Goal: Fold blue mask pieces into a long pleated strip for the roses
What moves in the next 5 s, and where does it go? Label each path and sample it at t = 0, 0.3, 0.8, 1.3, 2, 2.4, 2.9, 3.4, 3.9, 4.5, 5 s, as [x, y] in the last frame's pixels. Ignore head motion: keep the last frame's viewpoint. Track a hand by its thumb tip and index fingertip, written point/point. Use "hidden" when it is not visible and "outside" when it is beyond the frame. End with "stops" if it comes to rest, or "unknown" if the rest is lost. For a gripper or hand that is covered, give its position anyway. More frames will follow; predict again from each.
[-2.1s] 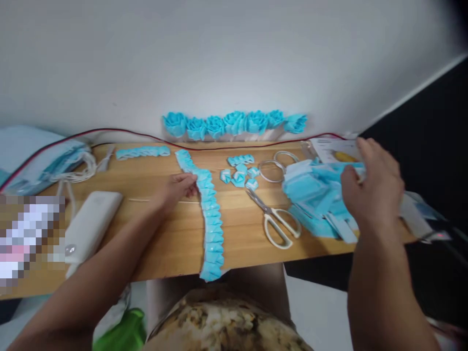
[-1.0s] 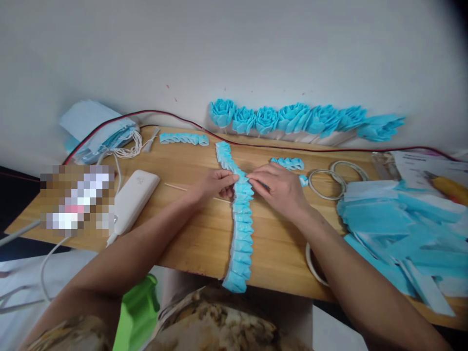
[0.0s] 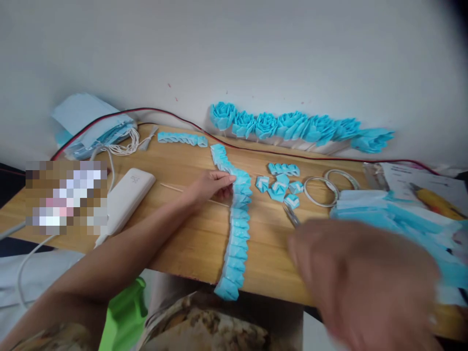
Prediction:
left hand: [240, 177]/[230, 190] [240, 179]/[230, 190] [242, 184]/[231, 195] [240, 182]/[230, 194] [240, 184]/[231, 195] [237, 180]/[230, 190] [240, 180]/[230, 191] [239, 182]/[230, 193] [212, 153]/[211, 166] [206, 147]/[203, 155] [211, 143]/[209, 146]

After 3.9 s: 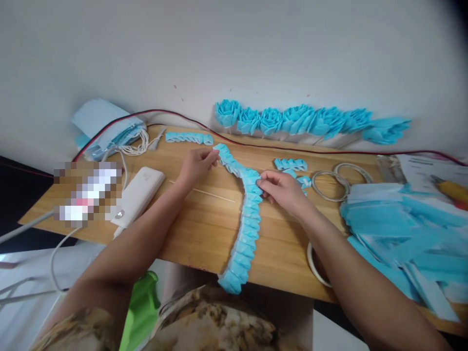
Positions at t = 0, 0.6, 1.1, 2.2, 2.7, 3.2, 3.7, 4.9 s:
left hand: [219, 150]/[218, 163] [213, 144]/[210, 153] [217, 140]/[215, 143] [217, 141]/[212, 145] [234, 153]/[228, 153] [235, 149]/[237, 148] [242, 155]/[237, 159] [245, 159]/[237, 170]
right hand: [257, 182]/[262, 189] [261, 188]/[259, 191] [261, 187]/[266, 189] [263, 183]/[267, 193] [256, 161]/[248, 145] [249, 156]/[242, 145] [250, 153]/[247, 143] [252, 158]/[247, 163]

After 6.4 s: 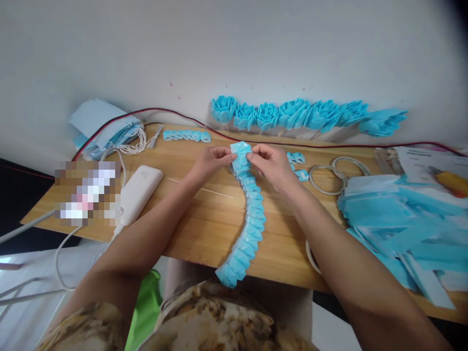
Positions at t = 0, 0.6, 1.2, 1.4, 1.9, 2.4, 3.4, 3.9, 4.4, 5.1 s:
left hand: [244, 156]/[234, 162] [239, 149]/[238, 160] [238, 152]/[233, 159] [240, 153]/[234, 160] [243, 157]/[236, 162] [241, 154]/[234, 161] [240, 156]/[236, 162] [233, 148]/[230, 154] [238, 152]/[234, 159] [240, 153]/[235, 160]
right hand: [247, 155]/[252, 161] [249, 155]/[257, 161] [250, 150]/[250, 155] [247, 153]/[248, 159] [247, 153]/[253, 162] [247, 153]/[250, 160] [250, 152]/[250, 158] [248, 150]/[244, 153] [249, 151]/[245, 153] [250, 147]/[251, 156]

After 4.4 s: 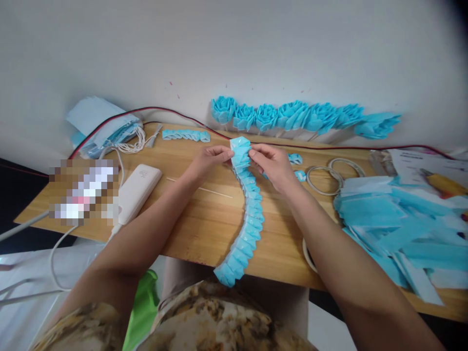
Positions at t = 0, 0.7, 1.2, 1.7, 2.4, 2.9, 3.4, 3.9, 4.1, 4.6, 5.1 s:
thin white tape roll: [323, 180] [323, 180] [323, 180] [323, 180] [323, 180] [323, 180] [323, 180] [323, 180] [339, 168] [293, 175] [292, 168]
left hand: [237, 152]/[233, 159] [239, 153]/[234, 160] [240, 152]/[235, 161] [239, 152]/[233, 161] [213, 126]/[227, 138] [213, 133]/[214, 136] [221, 144]/[227, 140] [210, 134]/[217, 130] [207, 132]/[215, 129] [266, 175]/[271, 159] [272, 179]/[267, 193]
right hand: [248, 151]/[244, 154] [249, 147]/[250, 156] [251, 150]/[253, 156] [247, 155]/[249, 160] [247, 144]/[246, 148] [366, 171]/[356, 151] [339, 238]/[322, 228] [328, 191]/[321, 196] [335, 178]/[333, 183] [323, 179]/[312, 178] [283, 192]/[290, 188]

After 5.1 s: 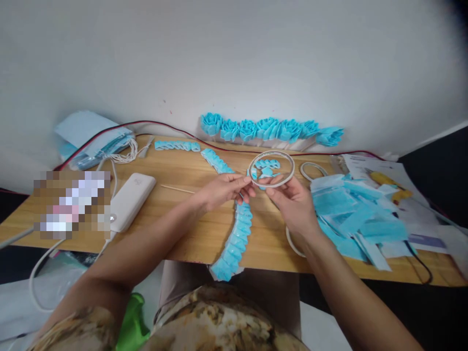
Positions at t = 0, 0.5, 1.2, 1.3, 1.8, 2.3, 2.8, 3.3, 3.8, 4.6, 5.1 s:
thin white tape roll: [271, 169] [281, 183] [283, 184] [276, 185] [264, 166] [261, 167] [263, 170] [268, 175] [268, 180] [266, 166] [260, 172]
white-handled scissors: [291, 234] [291, 234] [291, 234] [291, 234] [297, 223] [295, 232] [282, 225] [282, 224] [283, 224] [275, 228] [279, 239]
left hand: [256, 177]/[253, 191] [264, 191]/[258, 202] [260, 183]/[252, 189] [257, 180]/[247, 185] [251, 176]/[247, 185] [251, 179]/[245, 188] [253, 179]/[247, 189] [255, 184]/[249, 194] [257, 183]/[250, 194] [261, 182]/[256, 187] [257, 183]/[249, 190]
right hand: [266, 187]/[271, 185] [268, 206]/[269, 205] [261, 199]/[265, 202] unknown

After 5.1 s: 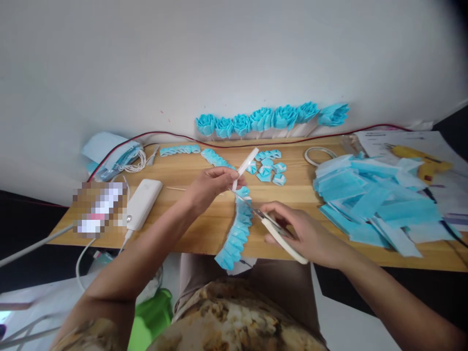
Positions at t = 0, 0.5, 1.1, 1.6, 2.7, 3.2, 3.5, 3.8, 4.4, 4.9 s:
thin white tape roll: [247, 163] [261, 190] [261, 181] [261, 180] [232, 158] [188, 162] [185, 164] [191, 159] [224, 171] [192, 179]
white-handled scissors: [269, 225] [288, 234] [289, 235] [284, 238] [287, 237] [279, 220] [275, 220] [291, 202] [292, 217] [292, 217]
left hand: [242, 173]/[240, 181] [249, 191]/[248, 196] [253, 189]/[253, 196] [261, 190]/[257, 200] [229, 168]/[228, 176] [192, 170]/[190, 161] [198, 172]/[190, 159] [199, 167]/[196, 156] [229, 202]/[231, 169] [181, 187]/[189, 179]
right hand: [263, 235]/[256, 217] [309, 253]/[270, 239] [320, 248]/[269, 233] [296, 247]/[265, 238] [272, 255]/[264, 228] [275, 226]/[266, 217] [272, 226]/[264, 214] [288, 212]/[286, 195] [242, 182]/[228, 179] [203, 180]/[208, 184]

